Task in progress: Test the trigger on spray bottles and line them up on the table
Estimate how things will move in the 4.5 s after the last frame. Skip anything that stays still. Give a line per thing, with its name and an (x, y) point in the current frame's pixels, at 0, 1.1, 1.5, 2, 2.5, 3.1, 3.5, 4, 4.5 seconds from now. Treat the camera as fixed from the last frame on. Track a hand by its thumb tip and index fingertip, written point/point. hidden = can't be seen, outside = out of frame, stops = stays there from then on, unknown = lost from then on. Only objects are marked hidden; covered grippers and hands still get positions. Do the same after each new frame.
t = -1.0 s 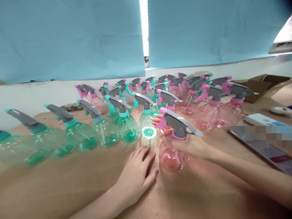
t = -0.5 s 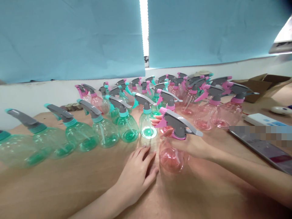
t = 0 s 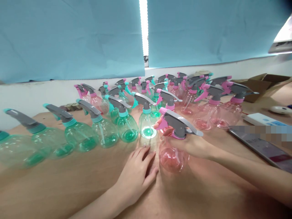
pink spray bottle with grey head: (175, 145) (174, 145) (174, 145) (174, 145) (176, 145) (176, 145) (175, 145) (173, 144) (196, 131)
left hand: (155, 167)/(156, 153) (155, 167)/(157, 154) (155, 167)/(157, 154) (155, 167)/(157, 154) (155, 167)/(156, 153) (155, 167)/(156, 153) (155, 167)/(156, 154) (156, 163)/(157, 156) (172, 164)/(174, 152)
right hand: (167, 137)/(166, 136) (162, 140)/(155, 135) (160, 140)/(152, 131) (164, 138)/(167, 139) (169, 139)/(167, 136) (168, 141)/(164, 139) (161, 139)/(152, 123) (163, 147)/(162, 125) (196, 129)/(191, 117)

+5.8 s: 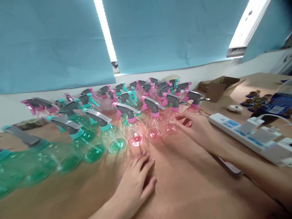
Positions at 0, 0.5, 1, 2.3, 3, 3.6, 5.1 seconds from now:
pink spray bottle with grey head: (172, 115) (174, 116) (179, 125) (99, 210) (127, 174) (132, 167) (128, 180)
right hand: (174, 122)/(174, 119) (170, 118)/(176, 109) (179, 130)/(182, 119) (90, 206)/(67, 198) (123, 169)/(122, 165) (126, 161)/(114, 148) (120, 176)/(105, 155)

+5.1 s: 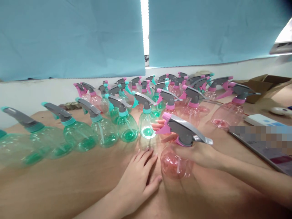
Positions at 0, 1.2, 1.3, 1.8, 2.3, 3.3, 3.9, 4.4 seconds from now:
right hand: (170, 147)/(155, 127) (177, 148)/(177, 146) (177, 147)/(183, 148) (174, 146)/(164, 139) (170, 144)/(159, 128) (173, 142)/(171, 143) (172, 142)/(167, 143) (178, 142)/(177, 143)

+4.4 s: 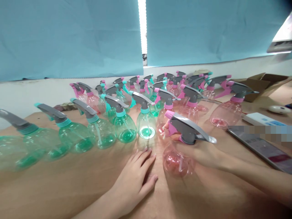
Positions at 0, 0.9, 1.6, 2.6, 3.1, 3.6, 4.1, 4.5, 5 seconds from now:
right hand: (176, 143)/(175, 144) (173, 142)/(164, 134) (171, 137)/(168, 135) (171, 138)/(161, 129) (174, 141)/(163, 133) unknown

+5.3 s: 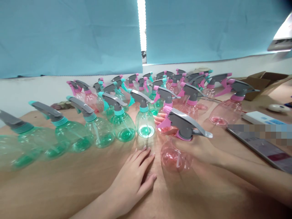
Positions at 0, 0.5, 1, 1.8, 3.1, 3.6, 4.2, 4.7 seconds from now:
pink spray bottle with grey head: (179, 145) (179, 145) (179, 145) (180, 146) (212, 132) (213, 109) (208, 105) (209, 107)
left hand: (154, 174)/(155, 155) (154, 174)/(156, 155) (154, 175)/(156, 156) (154, 173)/(155, 155) (180, 167)/(180, 153) (204, 159)/(204, 146) (204, 160)/(205, 146) (215, 155)/(215, 143)

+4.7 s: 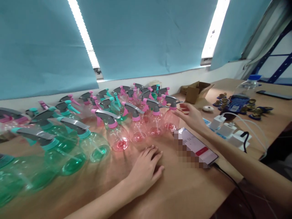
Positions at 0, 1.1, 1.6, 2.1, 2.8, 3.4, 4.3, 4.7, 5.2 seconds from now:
pink spray bottle with grey head: (172, 114) (145, 156) (92, 213) (100, 204) (116, 178) stops
left hand: (162, 168)/(163, 155) (140, 188)/(137, 162) unknown
right hand: (174, 111)/(178, 106) (137, 152)/(138, 146) outside/(65, 211) outside (97, 179)/(96, 180) (96, 181)/(88, 178) (94, 178)/(77, 175) (93, 179)/(95, 183) (96, 179)/(83, 181)

